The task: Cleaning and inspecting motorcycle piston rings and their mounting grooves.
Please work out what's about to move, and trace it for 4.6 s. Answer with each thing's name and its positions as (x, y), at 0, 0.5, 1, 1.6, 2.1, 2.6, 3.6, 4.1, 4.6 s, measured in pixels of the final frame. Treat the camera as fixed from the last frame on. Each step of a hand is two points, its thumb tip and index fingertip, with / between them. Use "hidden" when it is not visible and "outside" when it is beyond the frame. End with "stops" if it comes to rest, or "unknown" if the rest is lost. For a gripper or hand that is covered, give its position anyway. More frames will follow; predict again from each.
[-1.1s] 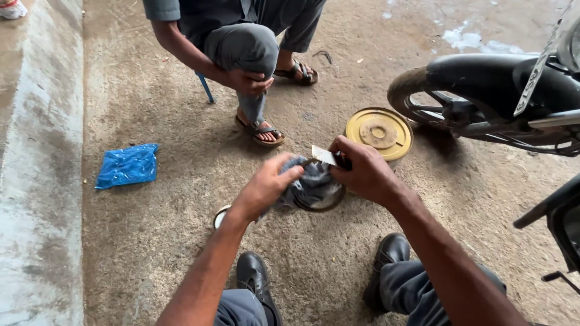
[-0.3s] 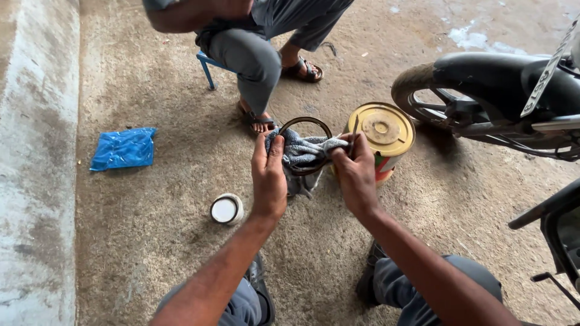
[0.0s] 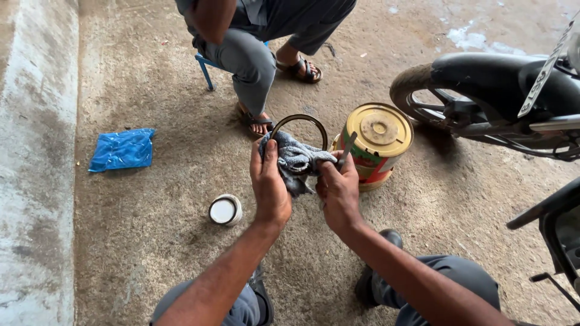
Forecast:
large metal ring: (299, 141) (327, 142) (306, 129) (329, 117) (311, 154) (293, 143) (293, 140) (304, 154) (305, 154)
grey cloth rag: (297, 163) (332, 158) (312, 164) (326, 154) (325, 158) (322, 162) (299, 214) stops
flat metal scraper blade: (345, 156) (381, 140) (369, 139) (383, 134) (359, 145) (362, 132) (348, 143) stops
left hand: (269, 143)/(277, 135) (320, 167)/(324, 162) (295, 148)/(301, 143) (311, 159)/(310, 148) (289, 137)/(304, 143) (265, 128)/(283, 140) (268, 132)/(285, 137) (283, 135)/(299, 135) (285, 136)/(300, 134)
right hand: (323, 159)/(329, 157) (354, 140)/(358, 138) (336, 145)/(340, 143) (354, 137)/(355, 134) (337, 142)/(346, 137) (346, 140)/(344, 136) (339, 145)/(328, 149) (333, 148)/(323, 151) (335, 148)/(325, 150)

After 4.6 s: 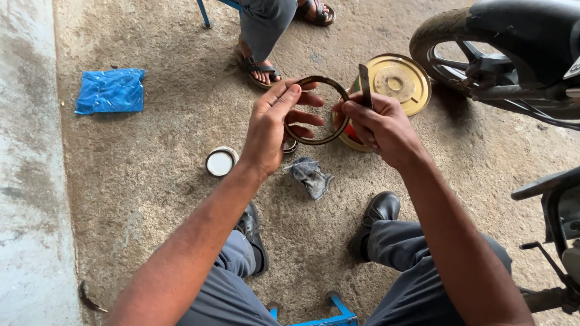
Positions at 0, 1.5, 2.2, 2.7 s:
large metal ring: (315, 110) (317, 127) (305, 116) (268, 97)
flat metal scraper blade: (367, 98) (371, 100) (355, 110) (324, 114)
left hand: (294, 88)/(312, 86) (305, 102)/(313, 102) (276, 88)/(316, 84) (216, 68)/(274, 51)
right hand: (350, 105)/(337, 108) (353, 100)/(337, 101) (335, 111)/(333, 115) (322, 133)/(322, 106)

